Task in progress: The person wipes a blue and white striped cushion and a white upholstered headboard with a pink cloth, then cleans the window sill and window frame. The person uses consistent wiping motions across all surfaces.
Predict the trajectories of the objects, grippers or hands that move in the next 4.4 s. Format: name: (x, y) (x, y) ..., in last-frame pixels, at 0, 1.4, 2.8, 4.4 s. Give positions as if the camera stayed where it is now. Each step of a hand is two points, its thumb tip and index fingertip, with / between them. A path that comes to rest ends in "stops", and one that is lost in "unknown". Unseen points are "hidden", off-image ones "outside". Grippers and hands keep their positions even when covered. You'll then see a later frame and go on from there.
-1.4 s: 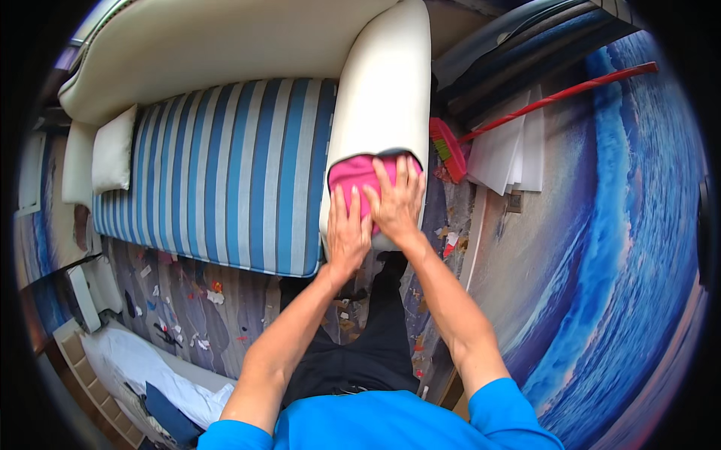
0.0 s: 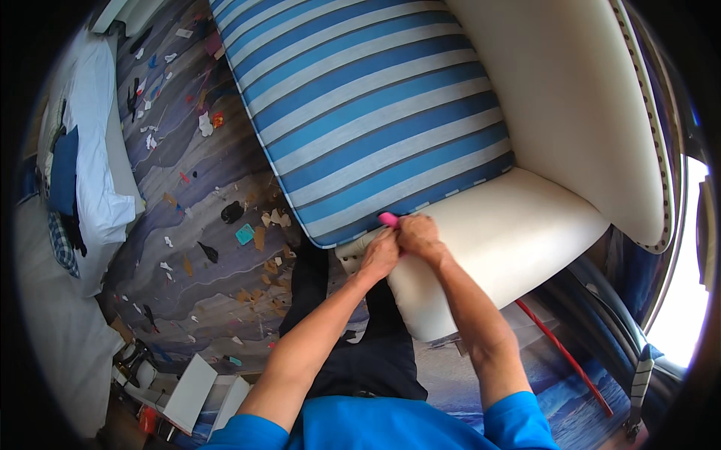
pink cloth with black trim: (390, 220) (358, 196) (337, 179) (313, 127)
left hand: (397, 243)/(403, 233) (331, 208)/(341, 185) (308, 170)/(326, 158) (300, 128)/(317, 114)
right hand: (400, 235)/(404, 229) (349, 198)/(372, 189) (338, 168)/(360, 160) (316, 133)/(340, 127)

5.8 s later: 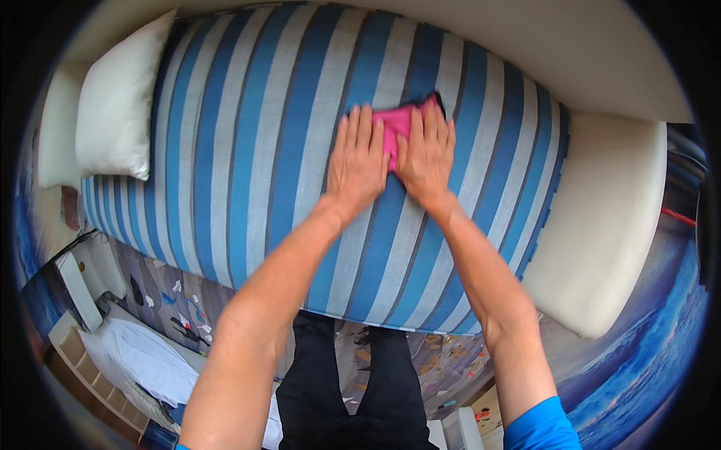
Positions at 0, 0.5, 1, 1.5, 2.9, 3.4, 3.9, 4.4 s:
pink cloth with black trim: (394, 132) (396, 165) (461, 68) (518, 186) (486, 216) (459, 145) (389, 139) (301, 93)
left hand: (385, 151)/(377, 119) (382, 188)/(382, 156) (456, 81)/(450, 57) (496, 190)/(514, 174) (463, 232)/(483, 210) (431, 156)/(450, 132) (376, 145)/(380, 117) (291, 105)/(290, 83)
right hand: (400, 134)/(415, 109) (401, 172)/(419, 146) (467, 73)/(481, 60) (515, 193)/(535, 189) (492, 221)/(507, 208) (460, 156)/(484, 137) (397, 140)/(415, 116) (303, 85)/(314, 57)

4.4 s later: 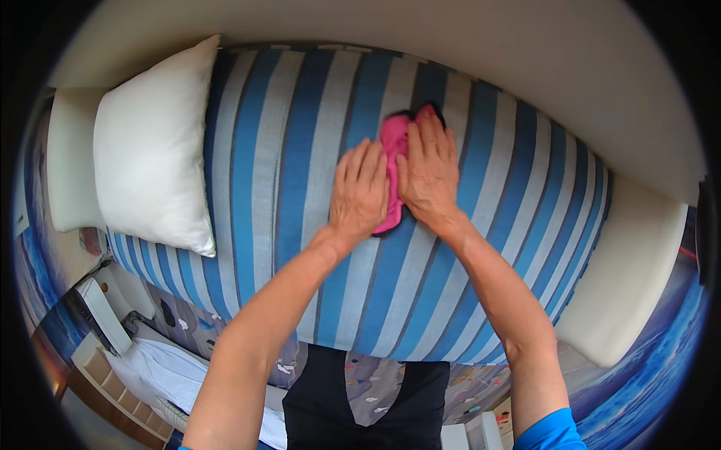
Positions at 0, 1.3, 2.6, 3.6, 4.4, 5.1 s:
pink cloth with black trim: (397, 163) (293, 183) (309, 253) (335, 328) (355, 337) (395, 337)
left hand: (385, 175)/(384, 150) (284, 211)/(284, 190) (314, 264)/(309, 248) (319, 321)/(330, 313) (339, 332)/(349, 324) (385, 341)/(405, 341)
right hand: (397, 152)/(411, 120) (302, 186)/(295, 154) (321, 269)/(313, 247) (351, 334)/(349, 327) (371, 341)/(371, 340) (394, 337)/(401, 332)

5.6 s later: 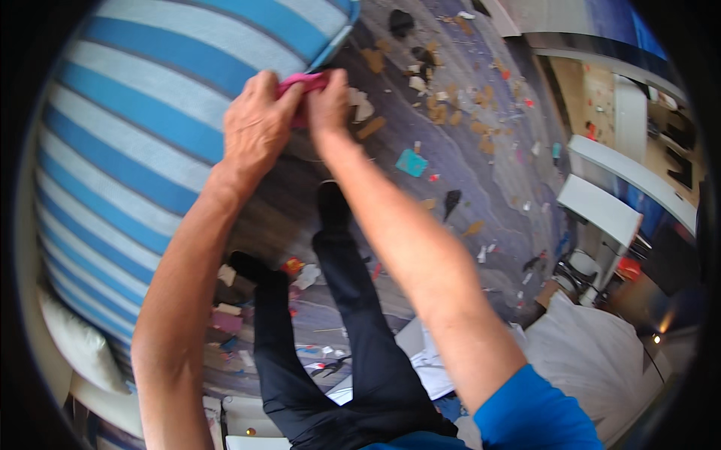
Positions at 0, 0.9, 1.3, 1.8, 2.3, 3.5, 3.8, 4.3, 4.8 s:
pink cloth with black trim: (302, 92) (262, 158) (257, 184) (214, 278) (234, 234) (195, 251) (138, 242) hidden hidden
left hand: (284, 104)/(299, 85) (256, 175)/(263, 153) (241, 216)/(248, 195) (206, 298)/(208, 283) (215, 267)/(222, 249) (186, 272)/(177, 257) (131, 272)/(115, 258) unknown
right hand: (311, 81)/(323, 77) (245, 163)/(262, 155) (274, 169)/(273, 160) (218, 260)/(223, 251) (249, 204)/(243, 200) (203, 226)/(204, 217) (150, 216)/(152, 207) unknown

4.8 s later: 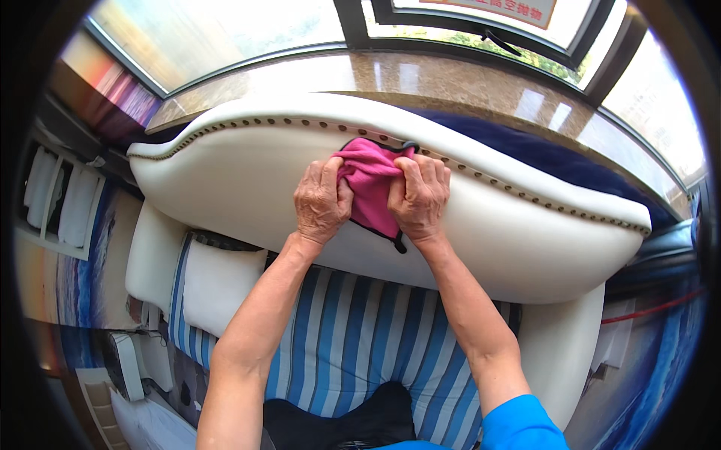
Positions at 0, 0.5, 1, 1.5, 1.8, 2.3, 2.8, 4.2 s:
pink cloth with black trim: (371, 186) (375, 178) (377, 130) (432, 142) (335, 120) (374, 127) (280, 121) (276, 119)
left hand: (337, 179)/(339, 158) (359, 161)/(354, 151) (370, 154)/(370, 138) (407, 133)/(411, 116) (318, 109)/(320, 98) (369, 121)/(358, 95) (274, 112)/(259, 96) (273, 122)/(258, 96)
right hand: (399, 174)/(396, 162) (407, 174)/(405, 161) (389, 120)/(387, 109) (459, 127)/(460, 122) (347, 113)/(352, 97) (386, 137)/(397, 106) (295, 122)/(297, 87) (287, 120)/(284, 86)

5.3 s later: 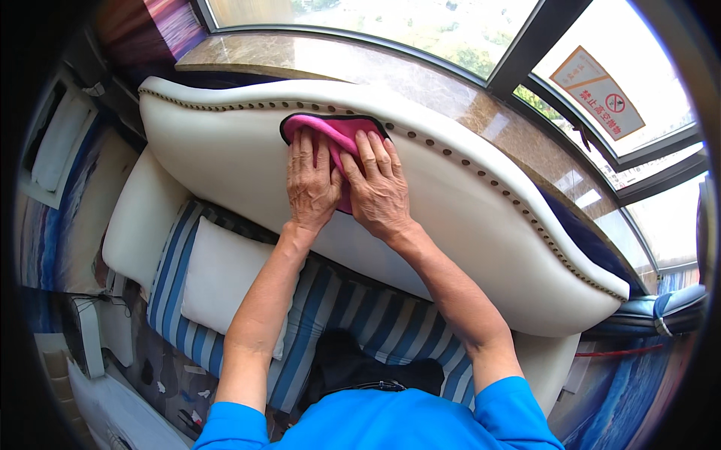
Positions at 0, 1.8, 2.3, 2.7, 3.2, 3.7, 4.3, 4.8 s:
pink cloth with black trim: (336, 146) (386, 269) (363, 253) (350, 251) (356, 274) (404, 291) (454, 241) (405, 288)
left hand: (341, 166)/(323, 131) (384, 273)/(383, 254) (356, 257)/(351, 239) (337, 252)/(335, 238) (340, 264)/(337, 260) (393, 288)/(393, 288) (436, 216)/(448, 211) (396, 291)/(407, 288)
right hand: (354, 178)/(348, 150) (404, 288)/(402, 274) (382, 279)/(377, 270) (367, 273)/(362, 265) (373, 285)/(369, 277) (418, 296)/(417, 294) (482, 247)/(489, 247) (412, 292)/(418, 287)

